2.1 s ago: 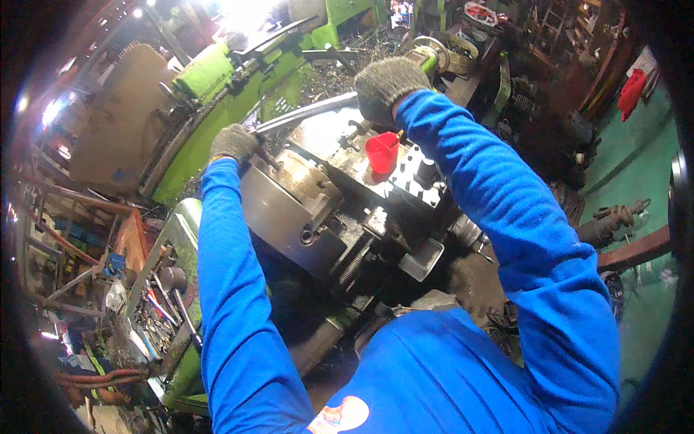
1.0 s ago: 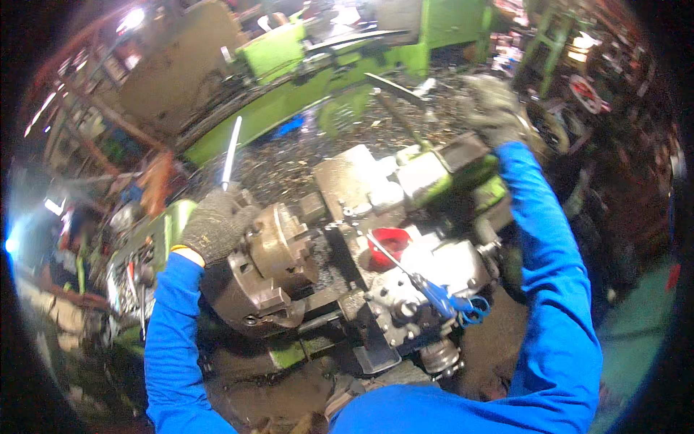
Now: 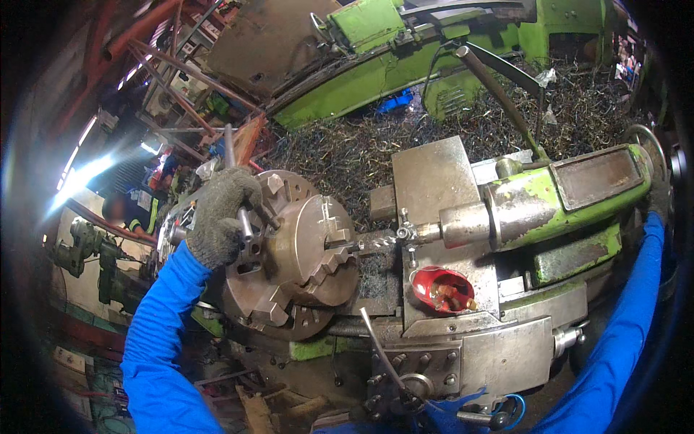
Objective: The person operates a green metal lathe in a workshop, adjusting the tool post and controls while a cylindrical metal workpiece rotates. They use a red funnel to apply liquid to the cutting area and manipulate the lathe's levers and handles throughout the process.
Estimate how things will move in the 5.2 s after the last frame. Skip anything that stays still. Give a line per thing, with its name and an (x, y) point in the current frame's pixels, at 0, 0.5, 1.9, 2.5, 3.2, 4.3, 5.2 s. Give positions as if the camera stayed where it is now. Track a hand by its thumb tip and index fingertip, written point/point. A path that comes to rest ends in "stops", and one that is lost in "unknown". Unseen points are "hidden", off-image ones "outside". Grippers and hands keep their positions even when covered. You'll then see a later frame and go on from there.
chuck key with long steel pipe handle: (230, 161) (207, 192) (302, 171) (316, 176) (320, 177) (338, 194) hidden
tailstock handwheel: (651, 161) (664, 157) (660, 174) stops
small cylindrical metal workpiece: (350, 247) (350, 247) hidden hidden (355, 309) (297, 364) (271, 380)
left hand: (245, 226)/(255, 197) (296, 213)/(274, 156) (258, 159)/(275, 174) (256, 158)/(278, 163) (252, 161)/(268, 154) (242, 160)/(258, 163) (234, 164)/(256, 170)
right hand: (659, 162)/(664, 171) (664, 168)/(670, 165) (415, 226)/(418, 224) (386, 326)/(396, 317) (376, 305)/(388, 296) (304, 367)/(316, 358) (279, 385)/(282, 370)

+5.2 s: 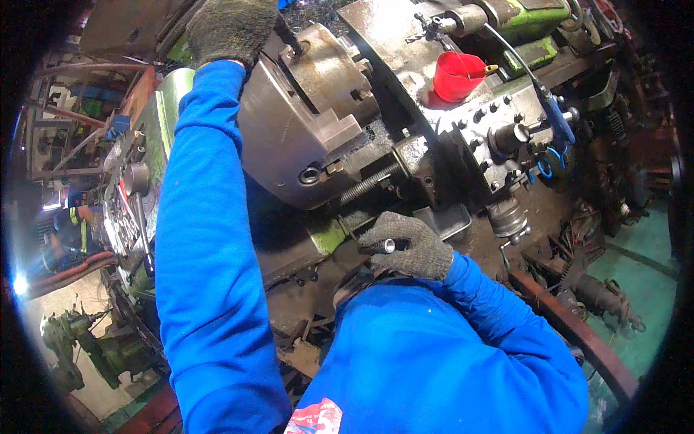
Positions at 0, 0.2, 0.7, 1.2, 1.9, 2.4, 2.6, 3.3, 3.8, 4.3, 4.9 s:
left hand: outside outside outside outside outside outside outside outside outside/(267, 6) outside/(256, 15) outside
right hand: (375, 264)/(365, 242) (377, 260)/(365, 240) (379, 258)/(369, 236) (377, 256)/(379, 231) (406, 161)/(409, 147) (429, 187)/(430, 177) (409, 148)/(414, 137) (408, 158)/(411, 143) (455, 219)/(459, 202) unknown

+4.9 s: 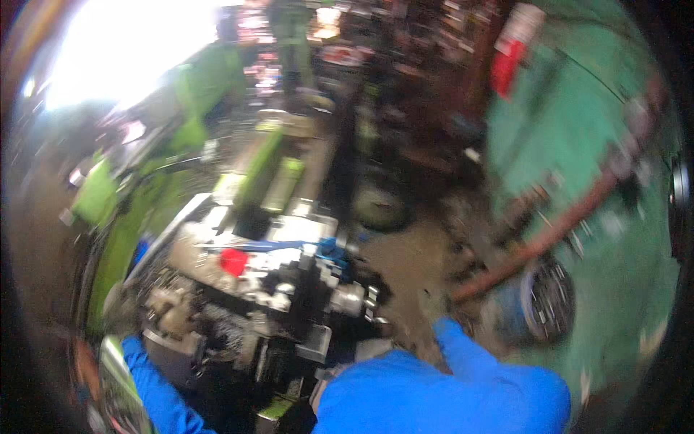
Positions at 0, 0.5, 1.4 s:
chuck key with long steel pipe handle: (161, 241) (143, 227) (140, 246)
left hand: (131, 283)/(127, 287) (121, 282)/(114, 272) (130, 286)/(121, 300)
right hand: (419, 288)/(421, 285) (533, 296)/(534, 290) (521, 248)/(517, 243)

